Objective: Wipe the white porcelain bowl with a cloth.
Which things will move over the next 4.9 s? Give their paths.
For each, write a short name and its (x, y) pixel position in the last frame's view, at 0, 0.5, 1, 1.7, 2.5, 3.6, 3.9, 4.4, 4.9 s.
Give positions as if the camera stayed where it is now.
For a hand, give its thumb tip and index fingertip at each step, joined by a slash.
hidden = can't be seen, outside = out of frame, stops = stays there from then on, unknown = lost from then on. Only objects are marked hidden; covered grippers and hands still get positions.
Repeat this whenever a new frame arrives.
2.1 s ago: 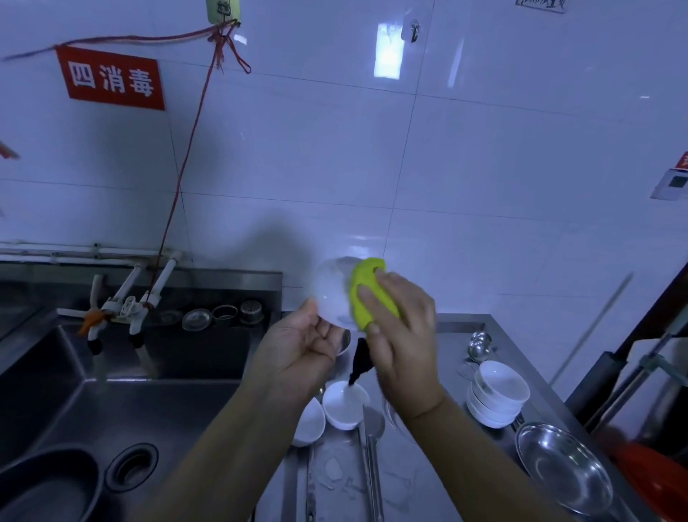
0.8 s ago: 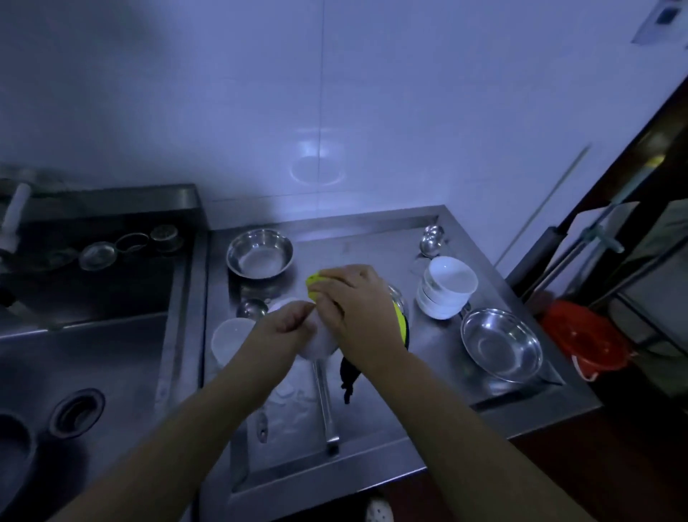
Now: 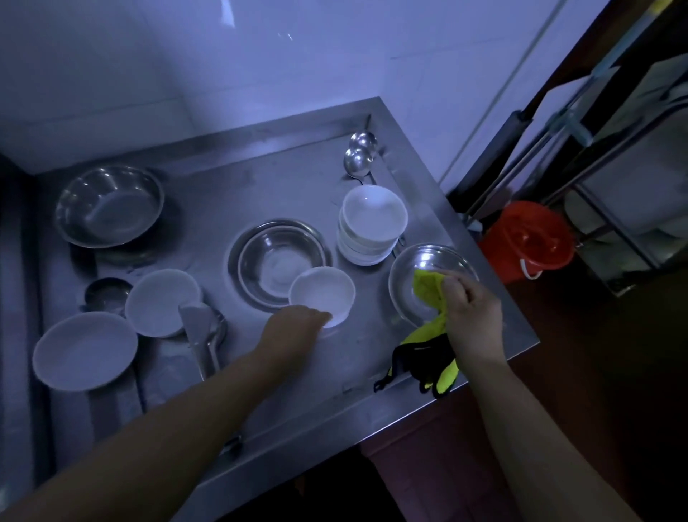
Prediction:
white porcelain bowl: (323, 296) (342, 299) (329, 306) stops
white porcelain bowl: (85, 351) (85, 351) (85, 351) (34, 364) outside outside outside hidden outside
yellow-green and black cloth: (427, 339) (414, 333) (246, 347) (83, 437) outside outside outside outside outside
left hand: (313, 339)/(326, 320) (329, 341)/(335, 329) (68, 386)/(18, 394) (3, 417)/outside outside unknown
right hand: (448, 283)/(429, 273) (416, 278)/(400, 271) (240, 278)/(208, 281) (97, 345)/(34, 356) outside unknown

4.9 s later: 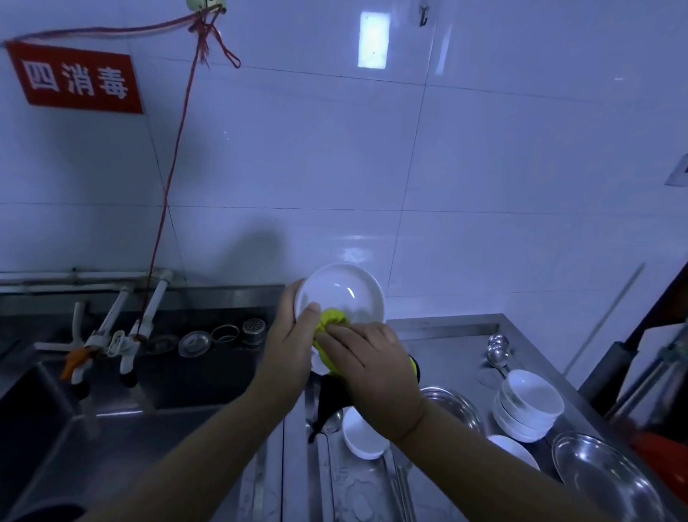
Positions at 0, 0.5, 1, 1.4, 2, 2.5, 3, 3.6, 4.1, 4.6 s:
white porcelain bowl: (341, 310) (331, 315) (327, 331) (319, 341) (323, 337) (322, 342) (332, 310) (322, 292) (342, 325) (328, 293)
yellow-green and black cloth: (333, 350) (332, 349) (343, 334) (327, 366) (336, 376) (343, 329) (358, 321) (349, 309) (358, 314) (371, 343)
left hand: (316, 302)/(323, 280) (311, 303)/(318, 282) (317, 309)/(328, 285) (311, 309)/(331, 297) (298, 390)/(312, 387) (328, 352)/(335, 348) (322, 324)/(342, 309) (302, 301)/(321, 283) (328, 330)/(346, 318) (305, 303)/(319, 286)
right hand: (323, 349)/(320, 330) (326, 349)/(321, 331) (330, 337)/(331, 321) (332, 375)/(322, 369) (335, 382)/(327, 368) (331, 350)/(338, 305) (364, 283)/(347, 266) (351, 312)/(340, 293) (366, 287)/(353, 266) (385, 312)/(382, 284)

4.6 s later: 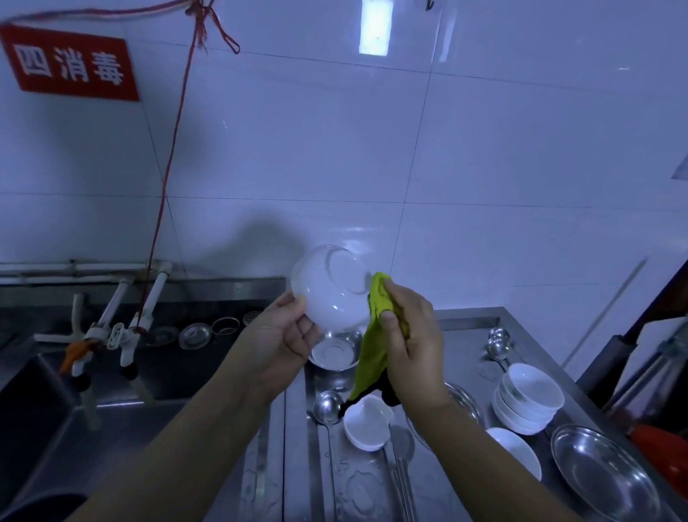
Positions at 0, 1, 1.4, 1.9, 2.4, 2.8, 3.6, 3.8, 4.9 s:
white porcelain bowl: (332, 288) (361, 329) (377, 373) (518, 408) (525, 436) (527, 442) (518, 448) stops
white porcelain bowl: (369, 423) (369, 423) (369, 423) (369, 423) (369, 423) (369, 423) (367, 420) (362, 424) (336, 352)
yellow-green and black cloth: (375, 339) (390, 374) (395, 367) (588, 472) (646, 486) (616, 472) (483, 411) (472, 415) (369, 352)
left hand: (308, 298)/(322, 281) (327, 328)/(346, 313) (365, 370)/(380, 368) (485, 416)/(489, 427) (495, 502)/(511, 487) (509, 477)/(510, 488) (366, 435)/(362, 434) (357, 440)/(355, 434) (325, 350)/(321, 347)
right hand: (389, 308)/(386, 278) (411, 319)/(398, 294) (398, 327)/(372, 319) (598, 413)/(579, 398) (651, 443)/(627, 424) (615, 427)/(594, 412) (481, 373)/(464, 365) (472, 377)/(454, 368) (370, 348)/(370, 337)

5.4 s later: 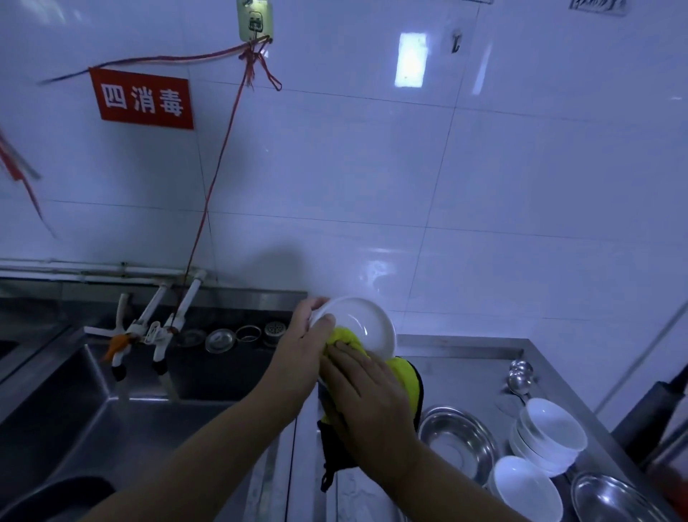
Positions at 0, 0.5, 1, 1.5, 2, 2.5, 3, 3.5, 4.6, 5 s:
white porcelain bowl: (356, 337) (365, 310) (351, 351) (361, 309) (359, 290) (344, 315) (342, 348) (356, 330) (370, 320) (359, 310)
yellow-green and black cloth: (360, 377) (376, 345) (364, 343) (361, 334) (357, 322) (366, 346) (362, 351) (382, 368) (396, 345) (390, 326)
left hand: (330, 312)/(338, 299) (351, 324)/(354, 281) (348, 316)/(369, 306) (341, 296)/(358, 274) (336, 276)/(341, 257) (343, 289)/(354, 272) (347, 303)/(365, 298) (314, 376)/(333, 375) (375, 328)/(381, 315) (357, 314)/(364, 297)
right hand: (324, 379)/(318, 359) (355, 342)/(350, 334) (362, 358)/(358, 358) (352, 339)/(343, 330) (350, 320)/(342, 310) (336, 312)/(341, 299) (355, 355)/(355, 360) (369, 356)/(360, 350) (406, 292)/(392, 275) (385, 310)/(377, 293)

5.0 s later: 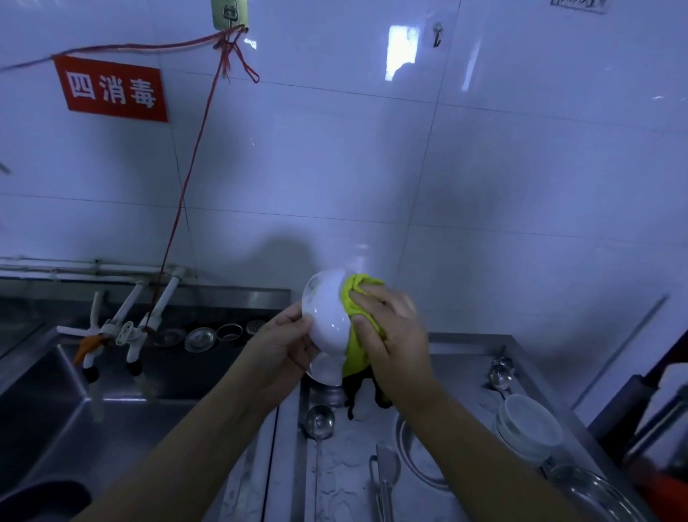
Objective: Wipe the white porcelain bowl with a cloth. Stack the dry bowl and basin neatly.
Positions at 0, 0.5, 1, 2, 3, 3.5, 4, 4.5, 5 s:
white porcelain bowl: (332, 311) (337, 311) (331, 294) (335, 307) (469, 399) (498, 469) (505, 482) (501, 475) (501, 475)
yellow-green and black cloth: (361, 328) (372, 317) (355, 318) (372, 360) (531, 464) outside outside (512, 486) (479, 491)
left hand: (324, 317)/(335, 298) (327, 320)/(339, 300) (305, 290)/(320, 280) (297, 316)/(312, 299) (458, 402)/(463, 414) (505, 489)/(511, 480) (502, 518)/(512, 510) outside outside
right hand: (356, 312)/(349, 294) (370, 283)/(360, 266) (339, 336)/(329, 321) (381, 299)/(362, 269) (565, 410)/(538, 388) (654, 472)/(626, 449) (630, 465)/(603, 443) (551, 430)/(529, 414) (506, 435)/(484, 422)

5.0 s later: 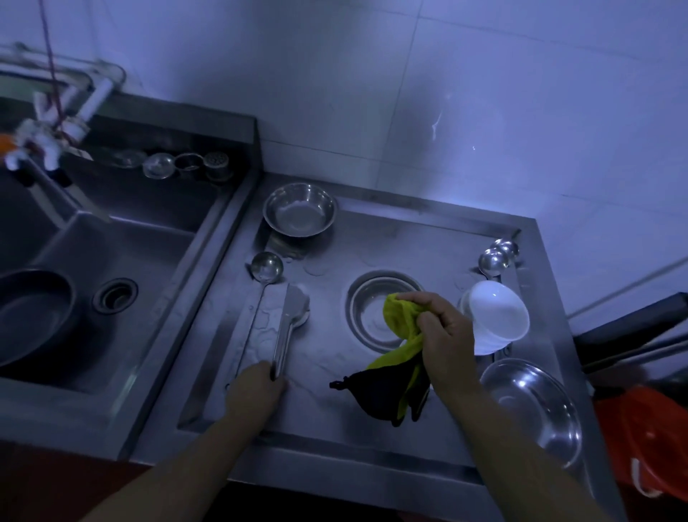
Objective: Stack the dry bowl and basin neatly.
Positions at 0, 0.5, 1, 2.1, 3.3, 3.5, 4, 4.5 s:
yellow-green and black cloth: (394, 364) (335, 391) (338, 391) (336, 373) stops
stainless steel basin: (532, 411) (532, 411) (532, 411) (547, 409) (297, 200) (296, 206) stops
left hand: (284, 376)/(273, 386) (261, 364)/(252, 347) (312, 359)/(322, 342) (502, 414)/(505, 408) (258, 206)/(259, 213) (256, 211)/(256, 217) (269, 214)/(274, 208) (390, 322)/(392, 309)
right hand: (423, 320)/(398, 301) (342, 346)/(330, 330) (364, 357)/(354, 347) (599, 434)/(594, 429) (328, 208)/(327, 208) (327, 213)/(325, 212) (335, 218)/(338, 208) (447, 315)/(437, 307)

